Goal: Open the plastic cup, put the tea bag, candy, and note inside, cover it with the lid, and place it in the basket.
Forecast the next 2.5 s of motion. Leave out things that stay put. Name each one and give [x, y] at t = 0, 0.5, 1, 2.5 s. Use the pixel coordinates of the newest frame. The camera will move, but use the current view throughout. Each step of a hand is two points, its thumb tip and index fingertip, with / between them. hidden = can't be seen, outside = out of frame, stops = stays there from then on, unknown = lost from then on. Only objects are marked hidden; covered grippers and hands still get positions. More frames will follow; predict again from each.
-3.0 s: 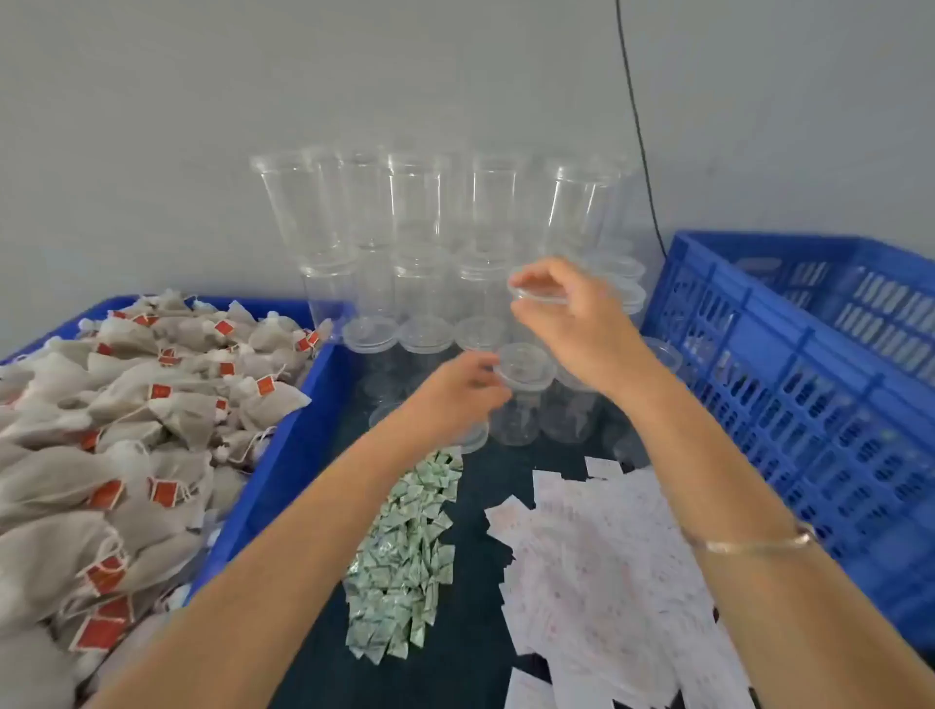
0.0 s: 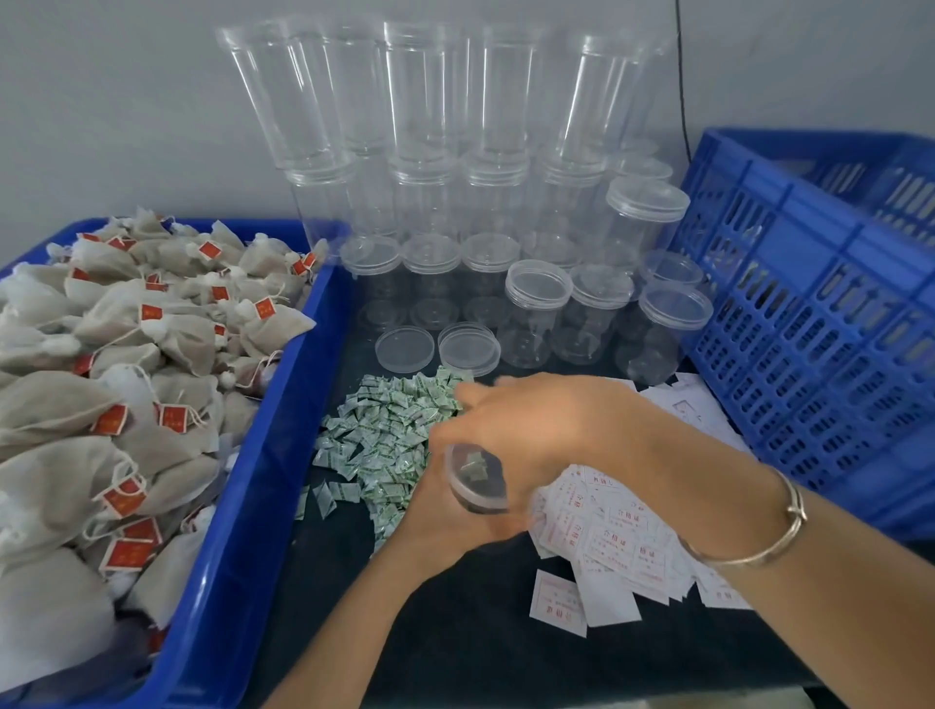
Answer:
clear plastic cup: [479, 494] [486, 501] [487, 492] [495, 480]
clear plastic lid: [485, 471] [489, 469] [484, 466] [417, 331]
left hand: [518, 521]/[486, 465] [533, 527]/[491, 436] [527, 525]/[495, 434] [538, 529]/[493, 424]
right hand: [519, 510]/[444, 460] [532, 544]/[432, 455] [453, 487]/[461, 413] [403, 355]/[430, 331]

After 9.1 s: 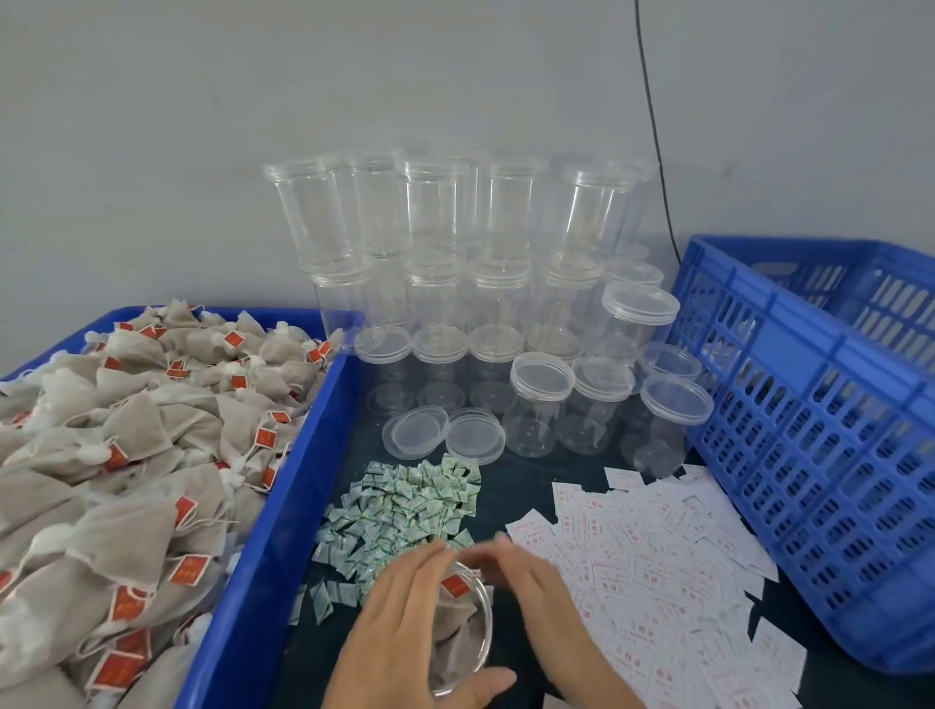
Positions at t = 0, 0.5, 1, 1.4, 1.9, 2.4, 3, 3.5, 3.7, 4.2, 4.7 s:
tea bag with red tag: [129, 538] [165, 515] [201, 494] [454, 582] [448, 628] [448, 627] [450, 629] [448, 629] [455, 634] stops
small green candy packet: hidden hidden hidden hidden hidden hidden [466, 523] [427, 620] [431, 629] stops
white paper note with red print: hidden hidden hidden hidden hidden hidden hidden hidden [537, 537] [527, 531] [538, 486]

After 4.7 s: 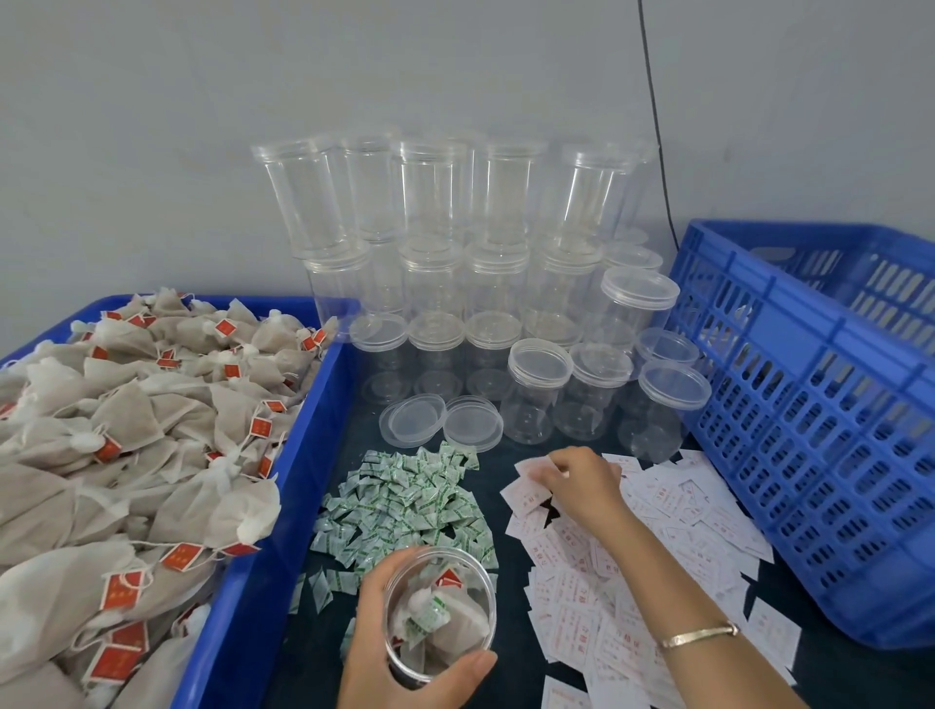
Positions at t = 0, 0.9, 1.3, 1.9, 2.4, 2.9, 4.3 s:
clear plastic cup: [440, 621] [432, 625] [459, 587] [811, 430] outside hidden hidden
clear plastic cup: [625, 322] [625, 322] [625, 322] [625, 322] [625, 322] [625, 322] [626, 295]
clear plastic lid: [640, 287] [640, 287] [640, 287] [640, 287] [640, 287] [640, 287] [642, 251]
white paper note with red print: [536, 472] [426, 608] [455, 587] [777, 438] outside hidden hidden
left hand: [501, 697]/[439, 558] [484, 669]/[394, 530] [542, 545]/[474, 494] [871, 514]/[784, 314] outside outside [608, 360]/[563, 289]
right hand: [535, 462]/[545, 486] [434, 573]/[387, 533] [485, 632]/[471, 566] [804, 507]/[771, 382] outside outside [600, 265]/[667, 219]

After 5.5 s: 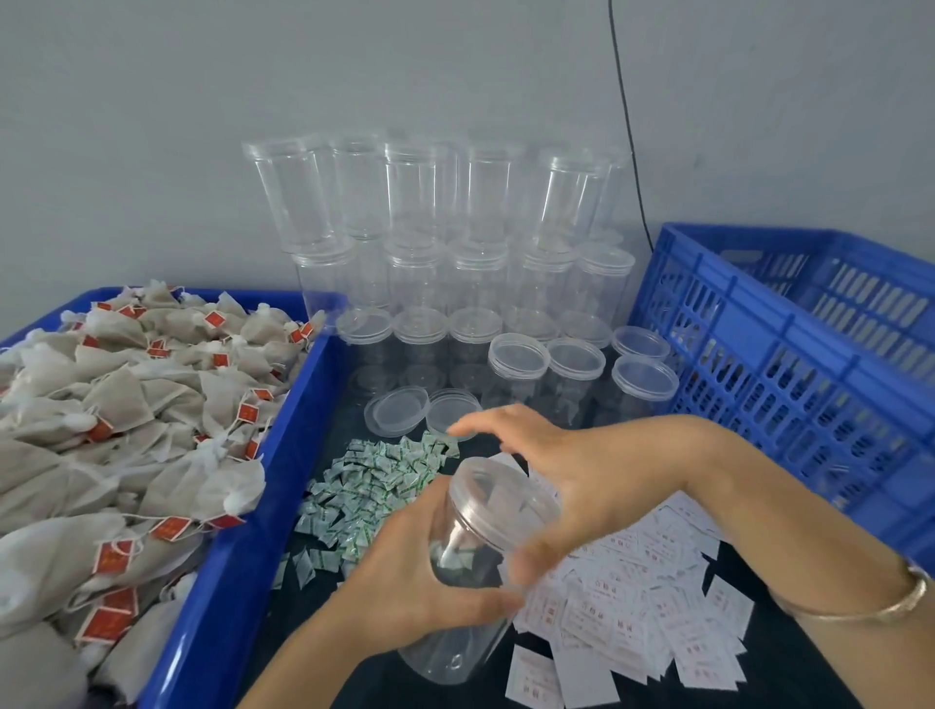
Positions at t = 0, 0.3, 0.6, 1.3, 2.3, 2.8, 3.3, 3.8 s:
clear plastic cup: [470, 585] [473, 600] [473, 597] [459, 600] [407, 582] [411, 602] [418, 596] [440, 593]
clear plastic lid: [505, 501] [515, 514] [509, 519] [495, 522] [505, 430] [444, 411] [452, 413] [452, 413]
left hand: [524, 599]/[502, 493] [531, 612]/[513, 502] [526, 609]/[502, 498] [518, 619]/[491, 512] [456, 602]/[424, 509] [445, 662]/[404, 539] [461, 655]/[414, 524] [407, 542]/[372, 440]
right hand: [489, 574]/[436, 441] [514, 585]/[466, 506] [441, 483]/[496, 507] [460, 550]/[427, 454] [510, 491]/[460, 403] [433, 424]/[457, 383] [453, 521]/[425, 497] [391, 680]/[448, 547]

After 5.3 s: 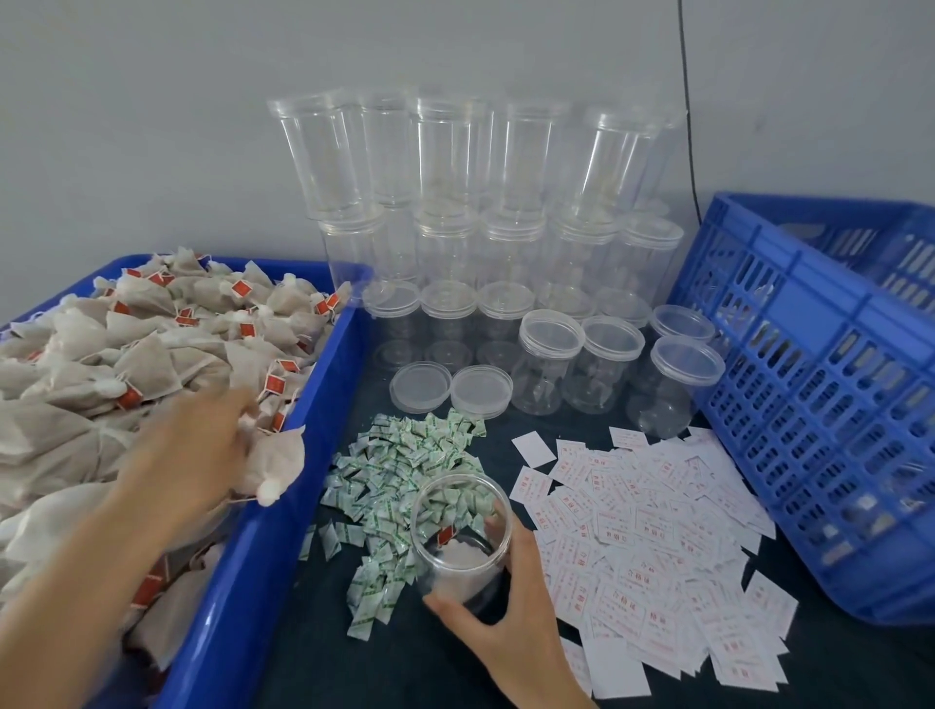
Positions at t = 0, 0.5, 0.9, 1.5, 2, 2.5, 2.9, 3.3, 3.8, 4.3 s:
tea bag with red tag: [462, 563] [461, 560] [461, 564] [459, 583] hidden hidden hidden hidden hidden hidden
tea bag with red tag: [275, 462] [338, 537] stops
tea bag with red tag: hidden [247, 416] [326, 389] [476, 543] [473, 548] [472, 548] hidden hidden hidden hidden
tea bag with red tag: hidden hidden hidden hidden hidden [271, 367] [457, 523] [463, 541] stops
left hand: [247, 428]/[255, 414] [225, 396]/[231, 405] [308, 363]/[309, 358] [296, 407]/[313, 386] [226, 442]/[227, 425] [243, 308]/[240, 313] [442, 425]/[435, 412] [230, 435]/[233, 427] [255, 412]/[250, 410] [249, 381]/[228, 376]

